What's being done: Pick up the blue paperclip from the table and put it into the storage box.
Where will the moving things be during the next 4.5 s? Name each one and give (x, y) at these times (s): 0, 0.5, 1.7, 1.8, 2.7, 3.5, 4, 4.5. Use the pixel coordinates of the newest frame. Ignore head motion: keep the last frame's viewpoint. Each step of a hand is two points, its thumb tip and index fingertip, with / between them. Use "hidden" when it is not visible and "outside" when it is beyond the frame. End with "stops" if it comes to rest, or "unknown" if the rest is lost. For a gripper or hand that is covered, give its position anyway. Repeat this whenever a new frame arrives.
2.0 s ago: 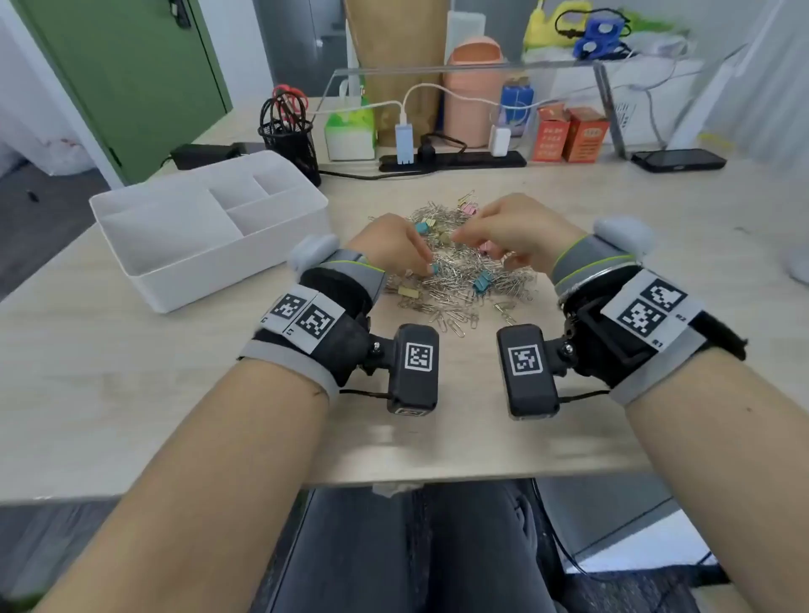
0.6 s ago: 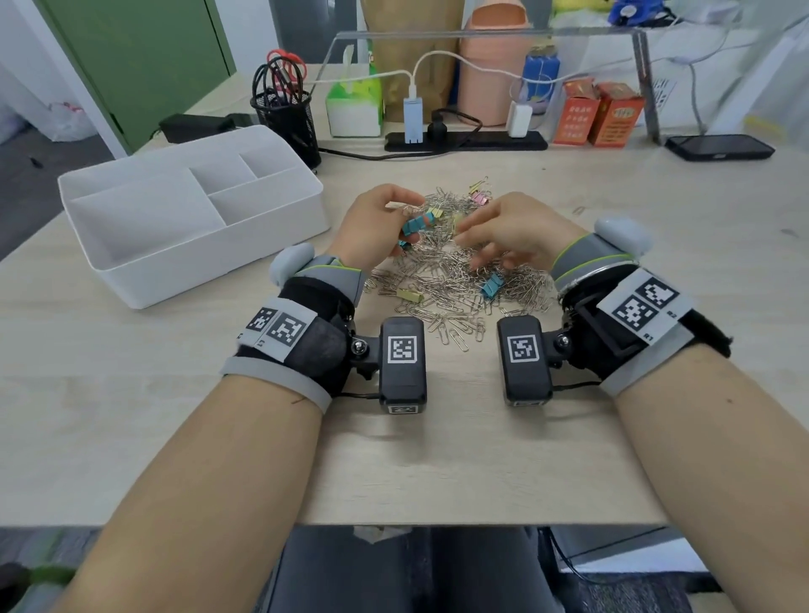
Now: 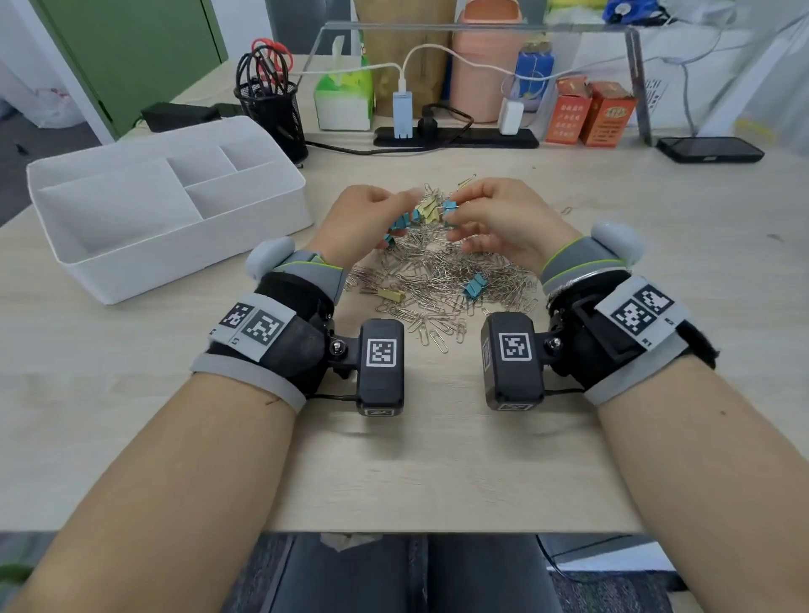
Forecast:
blue binder clip: (475, 287) (475, 287) (474, 288) (474, 289) (424, 215) (384, 167) (385, 170) (429, 159)
blue binder clip: (391, 235) hidden hidden hidden (399, 221) (366, 195) (365, 195) (407, 186)
left hand: (419, 188)/(416, 216) (434, 227)/(428, 230) (436, 226)/(429, 221) (434, 225)/(434, 220) (438, 225)/(426, 223) (388, 165)/(383, 176) (389, 166)/(385, 177) (434, 163)/(430, 171)
right hand: (447, 222)/(453, 202) (456, 217)/(460, 212) (463, 280)/(464, 271) (466, 284)/(467, 275) (430, 210)/(435, 207) (384, 227)/(388, 228) (413, 191)/(414, 180) (442, 158)/(439, 152)

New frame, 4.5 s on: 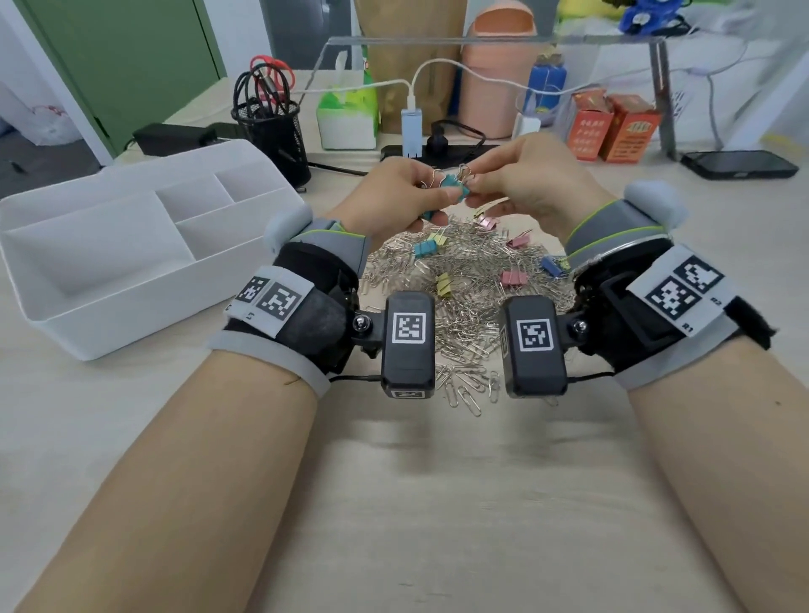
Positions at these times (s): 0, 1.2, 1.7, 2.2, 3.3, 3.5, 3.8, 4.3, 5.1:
blue binder clip: (451, 185) (394, 200) (401, 207) (411, 206) (443, 198) (439, 195) (442, 198) (417, 214) (120, 215)
blue binder clip: (427, 215) (371, 226) (379, 230) (385, 230) (414, 229) (407, 224) (408, 225) (374, 244) (95, 255)
blue binder clip: (425, 249) (425, 249) (425, 249) (431, 259) (454, 203) (448, 200) (450, 201) (433, 217) (152, 214)
left hand: (458, 189)/(453, 199) (396, 197)/(395, 208) (404, 206)/(401, 213) (412, 208)/(408, 213) (445, 207)/(459, 210) (437, 202)/(451, 206) (439, 204)/(453, 209) (411, 216)/(421, 225) (108, 200)/(127, 227)
right hand: (467, 184)/(464, 178) (415, 251)/(413, 244) (438, 237)/(431, 221) (447, 242)/(442, 242) (469, 205)/(470, 208) (480, 190)/(481, 202) (471, 197)/(477, 204) (440, 203)/(430, 205) (133, 191)/(157, 197)

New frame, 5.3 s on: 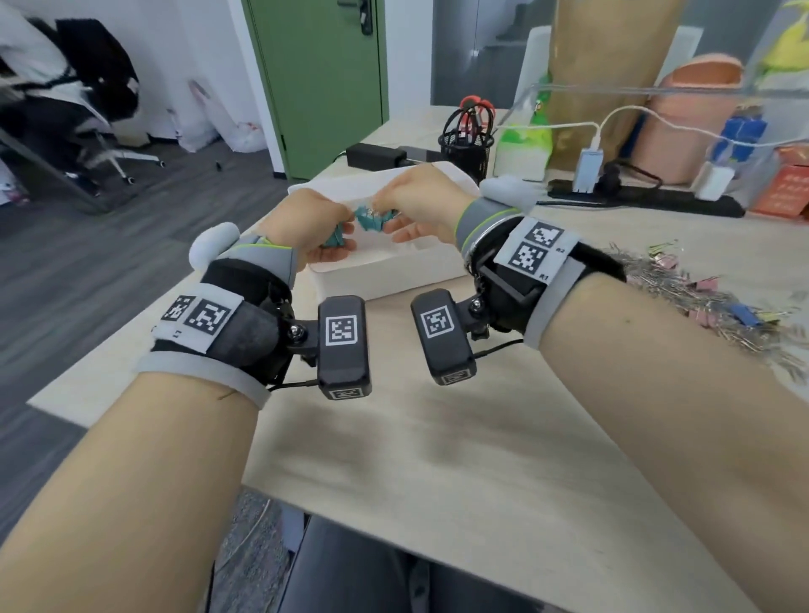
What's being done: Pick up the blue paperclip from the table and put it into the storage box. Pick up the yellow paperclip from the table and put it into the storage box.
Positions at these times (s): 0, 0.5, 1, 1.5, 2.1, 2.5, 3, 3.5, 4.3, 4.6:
blue binder clip: (369, 219) (356, 253) stops
yellow binder clip: (596, 355) (596, 355) (596, 355) (594, 354) (616, 300) (615, 295) (633, 304) hidden hidden hidden
yellow binder clip: (628, 311) (628, 311) (628, 311) (628, 311) (626, 311) (625, 314) (662, 292) hidden hidden hidden
left hand: (350, 213)/(357, 222) (384, 206)/(400, 202) (595, 244)/(579, 235) (616, 353)/(611, 335) (610, 292)/(618, 297) (597, 278)/(623, 285) (618, 286)/(640, 298) (672, 279)/(638, 280) (637, 288)/(642, 291) (634, 286)/(641, 268)
right hand: (377, 205)/(378, 207) (419, 199)/(407, 204) (601, 224)/(591, 233) (644, 303)/(653, 301) (648, 281)/(644, 280) (625, 306)/(620, 302) (677, 296)/(670, 286) (666, 286)/(670, 273) (686, 273)/(683, 262) (675, 268)/(683, 265)

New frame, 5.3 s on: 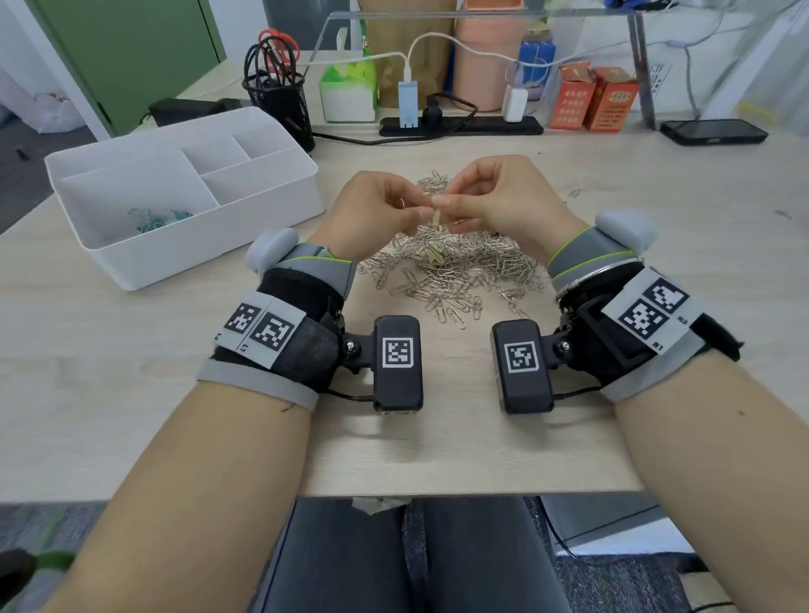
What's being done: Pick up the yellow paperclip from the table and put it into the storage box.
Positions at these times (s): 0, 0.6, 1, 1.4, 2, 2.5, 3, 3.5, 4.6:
yellow binder clip: hidden hidden hidden hidden hidden hidden hidden (452, 148) (501, 185)
left hand: (432, 209)/(431, 209) (428, 178)/(404, 200) (442, 200)/(425, 225) (476, 175)/(451, 201) (470, 138)/(458, 156) (455, 142)/(444, 152) (446, 149)/(438, 162) (453, 143)/(453, 157) (502, 175)/(495, 197)
right hand: (432, 205)/(446, 199) (422, 250)/(426, 247) (443, 192)/(453, 195) (459, 163)/(471, 169) (484, 163)/(485, 162) (470, 170)/(472, 182) (466, 169)/(466, 166) (485, 159)/(481, 147) (542, 204)/(558, 209)

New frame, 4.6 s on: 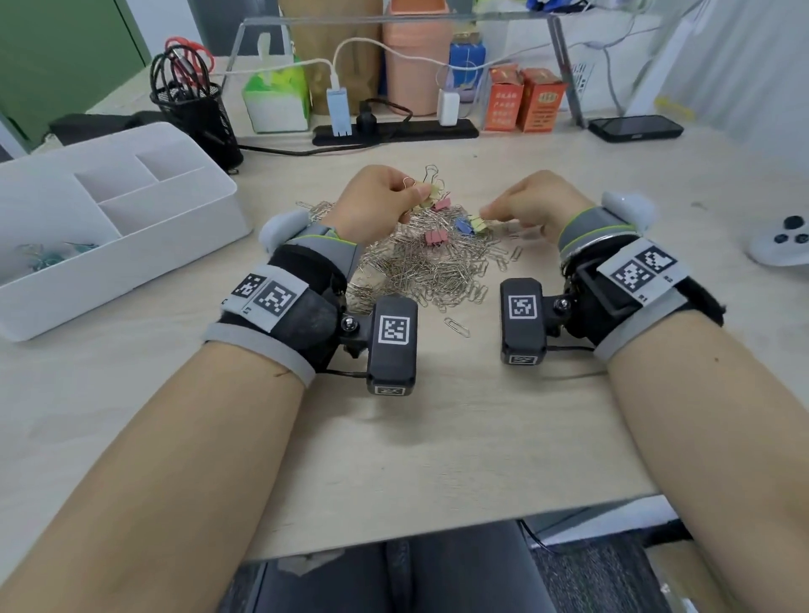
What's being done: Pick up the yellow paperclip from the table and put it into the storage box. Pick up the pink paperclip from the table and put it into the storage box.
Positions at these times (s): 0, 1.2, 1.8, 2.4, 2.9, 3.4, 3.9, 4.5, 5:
yellow binder clip: (431, 196) (361, 186) (170, 128) (116, 134) hidden hidden hidden hidden hidden
pink binder clip: (436, 236) (436, 236) (436, 236) (436, 236) (436, 236) (436, 236) (436, 236) (432, 235) (440, 210)
left hand: (431, 185)/(425, 208) (350, 172)/(345, 193) (142, 107)/(150, 134) (108, 137)/(106, 153) (108, 132)/(122, 139) (179, 91)/(200, 82) (377, 191)/(370, 184) (423, 222)/(422, 223) (413, 216)/(411, 216)
right hand: (476, 211)/(494, 214) (373, 178)/(355, 194) (146, 103)/(167, 126) (108, 122)/(115, 123) (134, 118)/(125, 120) (233, 107)/(230, 113) (398, 160)/(396, 167) (441, 224)/(428, 224) (448, 199)/(435, 192)

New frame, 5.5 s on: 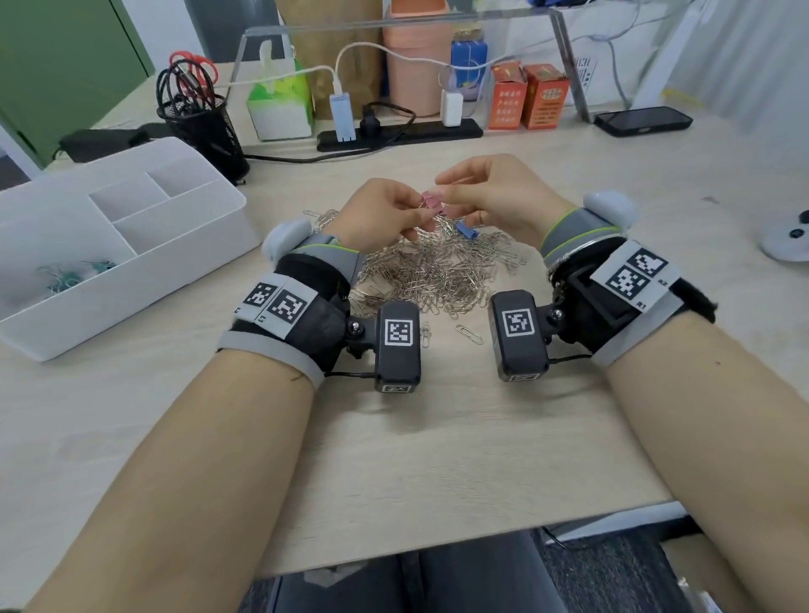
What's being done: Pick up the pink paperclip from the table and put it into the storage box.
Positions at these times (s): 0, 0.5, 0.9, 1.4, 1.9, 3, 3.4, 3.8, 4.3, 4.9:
pink binder clip: (432, 202) (468, 177) (425, 178) hidden hidden (400, 192) (412, 190) (354, 187) (279, 182) (182, 176)
pink binder clip: (420, 203) (420, 203) (420, 203) (420, 203) (444, 181) (434, 201) (426, 193) (380, 195) (195, 157) hidden
left hand: (435, 209)/(434, 217) (429, 230)/(425, 210) (438, 193)/(427, 166) (420, 163)/(412, 183) (407, 174)/(404, 177) (399, 178)/(400, 178) (414, 177)/(417, 177) (355, 197)/(353, 177) (186, 173)/(179, 164) (173, 167)/(172, 159)
right hand: (431, 195)/(436, 187) (463, 176)/(466, 180) (416, 173)/(434, 180) (436, 186)/(458, 198) (454, 176)/(450, 172) (446, 189)/(433, 184) (406, 178)/(424, 191) (368, 183)/(372, 195) (189, 161)/(201, 153) (206, 173)/(196, 151)

